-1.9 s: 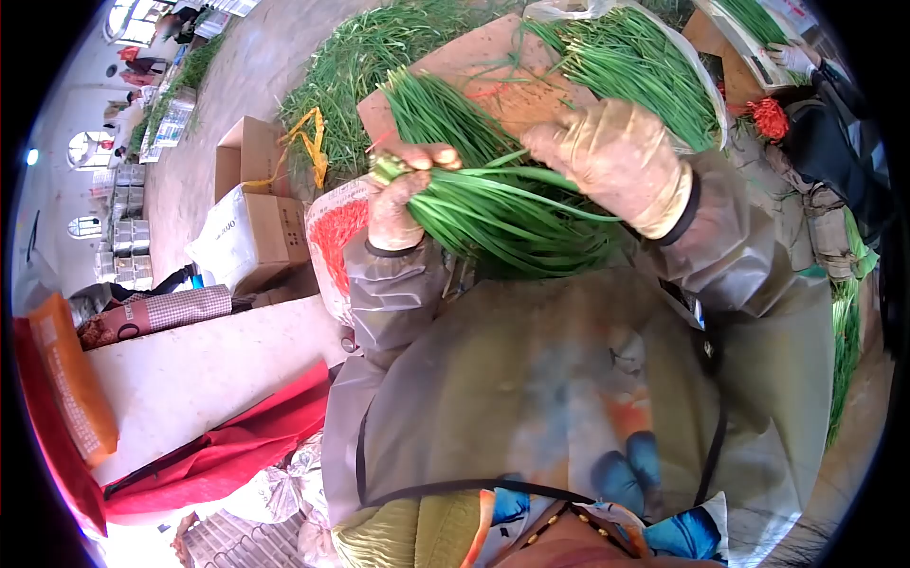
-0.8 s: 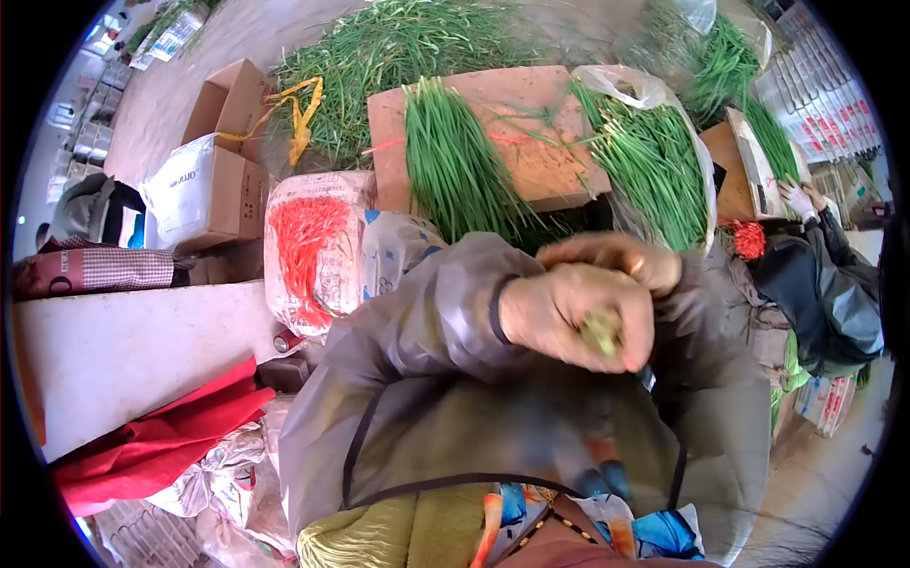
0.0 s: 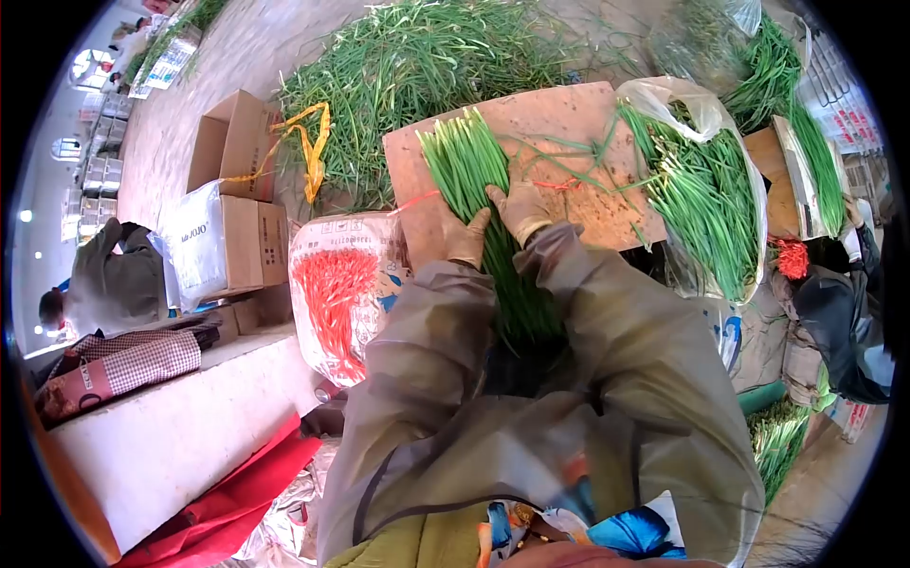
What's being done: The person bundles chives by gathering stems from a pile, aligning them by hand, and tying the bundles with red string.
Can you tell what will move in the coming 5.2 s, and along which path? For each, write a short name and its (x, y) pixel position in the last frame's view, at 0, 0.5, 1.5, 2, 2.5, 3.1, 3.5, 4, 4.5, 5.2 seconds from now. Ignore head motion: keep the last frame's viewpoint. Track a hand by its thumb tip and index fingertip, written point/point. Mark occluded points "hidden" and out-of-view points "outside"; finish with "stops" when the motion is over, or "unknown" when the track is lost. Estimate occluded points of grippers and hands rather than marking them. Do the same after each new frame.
large bundle of green chives: (483, 199) (486, 201) (470, 211) (470, 209) (474, 211) (489, 218) (500, 223) (487, 224) stops
red string: (547, 185) (547, 185) (410, 206) (455, 155) (512, 166) (502, 163) (495, 162) (487, 160) (488, 150) (497, 152)
left hand: (487, 211)/(447, 187) (489, 218)/(448, 198) (362, 225)/(371, 239) (463, 171)/(449, 138) (498, 167)/(496, 161) unknown
right hand: (490, 188)/(513, 163) (464, 203)/(504, 168) (455, 216)/(502, 168) (458, 216)/(503, 169) (472, 212)/(501, 173) (603, 112)/(605, 104) (514, 166)/(513, 157) (485, 146)/(479, 148) (484, 157)/(484, 155) (497, 153)/(502, 141)

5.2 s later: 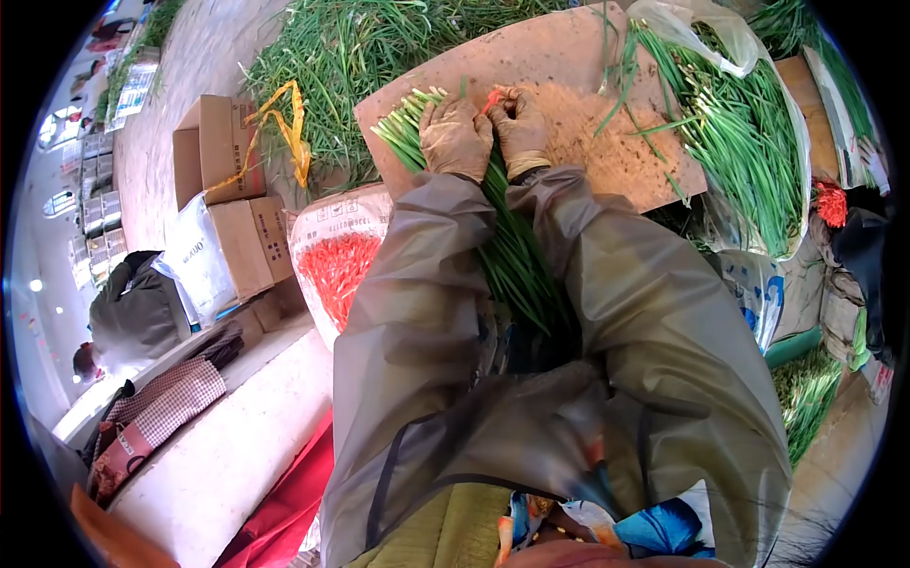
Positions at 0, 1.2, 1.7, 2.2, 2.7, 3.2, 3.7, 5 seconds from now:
large bundle of green chives: (495, 192) (456, 193) (484, 206) (721, 266) (701, 172) (557, 206) (535, 211) (719, 281)
red string: (492, 101) (424, 156) (445, 137) (538, 208) (520, 188) (583, 142) (585, 155) hidden
left hand: (482, 115)/(473, 105) (533, 188)/(522, 153) (465, 186)/(450, 173) (585, 220)/(657, 179) (585, 168)/(642, 125) (507, 229)/(492, 194) (417, 185)/(390, 151) (677, 320)/(652, 211)
right hand: (490, 105)/(494, 89) (409, 108)/(411, 112) (501, 217)/(506, 164) (678, 219)/(644, 169) (598, 123)/(602, 119) (523, 273)/(524, 247) (612, 183)/(623, 170) (679, 343)/(618, 371)

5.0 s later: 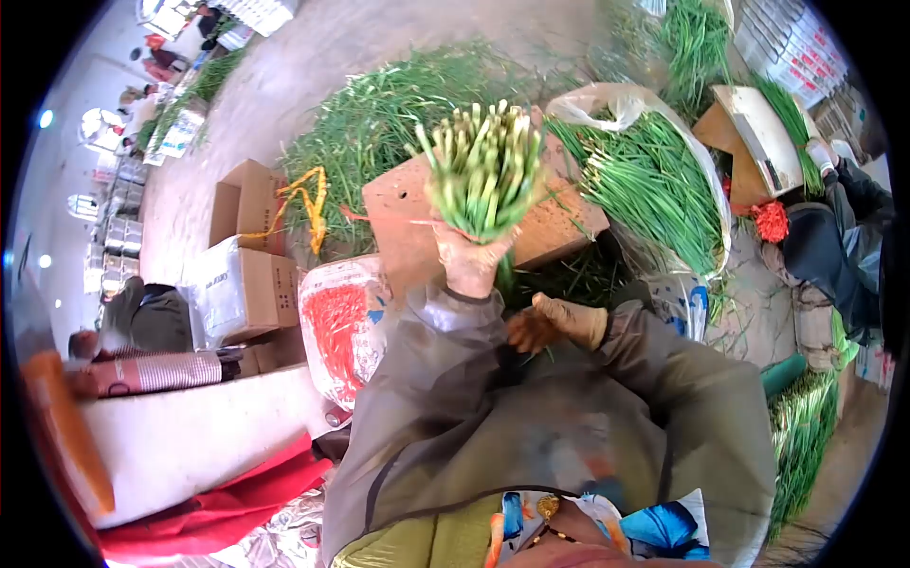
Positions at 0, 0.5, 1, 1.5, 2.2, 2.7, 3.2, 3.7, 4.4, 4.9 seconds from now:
large bundle of green chives: (481, 185) (503, 310) (482, 352) (459, 324) (349, 424) (261, 487) (412, 553) (407, 545) hidden hidden
red string: hidden (541, 391) (531, 420) (484, 432) (422, 443) (346, 513) (420, 533) hidden hidden hidden
left hand: (499, 234)/(476, 187) (507, 367)/(492, 301) (474, 368)/(489, 321) (483, 364)/(462, 318) (358, 435)/(367, 395) (308, 501)/(280, 472) (413, 545)/(415, 538) (392, 490)/(388, 495) (375, 310)/(370, 310) (326, 322)/(328, 326)
right hand: (541, 283)/(511, 324) (528, 303)/(525, 264) (517, 348)/(511, 296) (521, 354)/(526, 304) (400, 416)/(394, 375) (255, 459)/(249, 442) (501, 139)/(503, 138) (553, 247)/(550, 246) (553, 305)/(551, 301) (495, 273)/(491, 268)

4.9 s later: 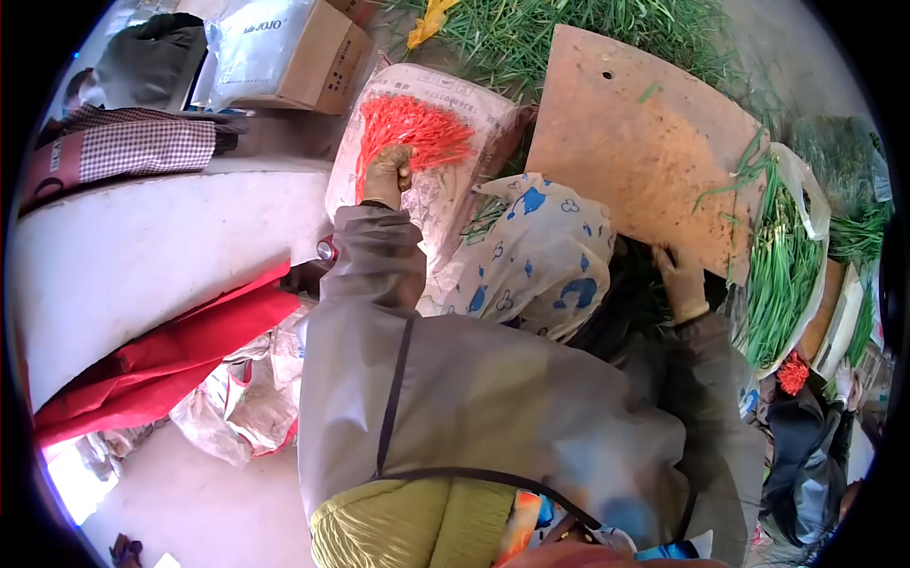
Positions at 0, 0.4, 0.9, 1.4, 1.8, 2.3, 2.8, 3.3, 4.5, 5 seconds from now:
red string: hidden (519, 148) (638, 70) (621, 101) (651, 124) stops
loose bunch of green chives: hidden hidden hidden hidden (766, 281) (764, 274) (808, 330) (846, 412) (775, 261) (782, 361)
left hand: (410, 149)/(410, 155) (522, 138)/(522, 136) (622, 100)/(604, 90) (665, 143)/(670, 122) (704, 196)/(724, 169) (720, 298)/(735, 288) (780, 342)/(801, 297) (836, 435)/(859, 378) (771, 249)/(799, 262) (740, 408)/(751, 390)
right hand: (658, 251)/(657, 241) (525, 153)/(522, 142) (652, 151)/(655, 126) (734, 308)/(743, 295) (743, 261)/(780, 237) (752, 262)/(774, 235) (801, 334)/(828, 319) unknown

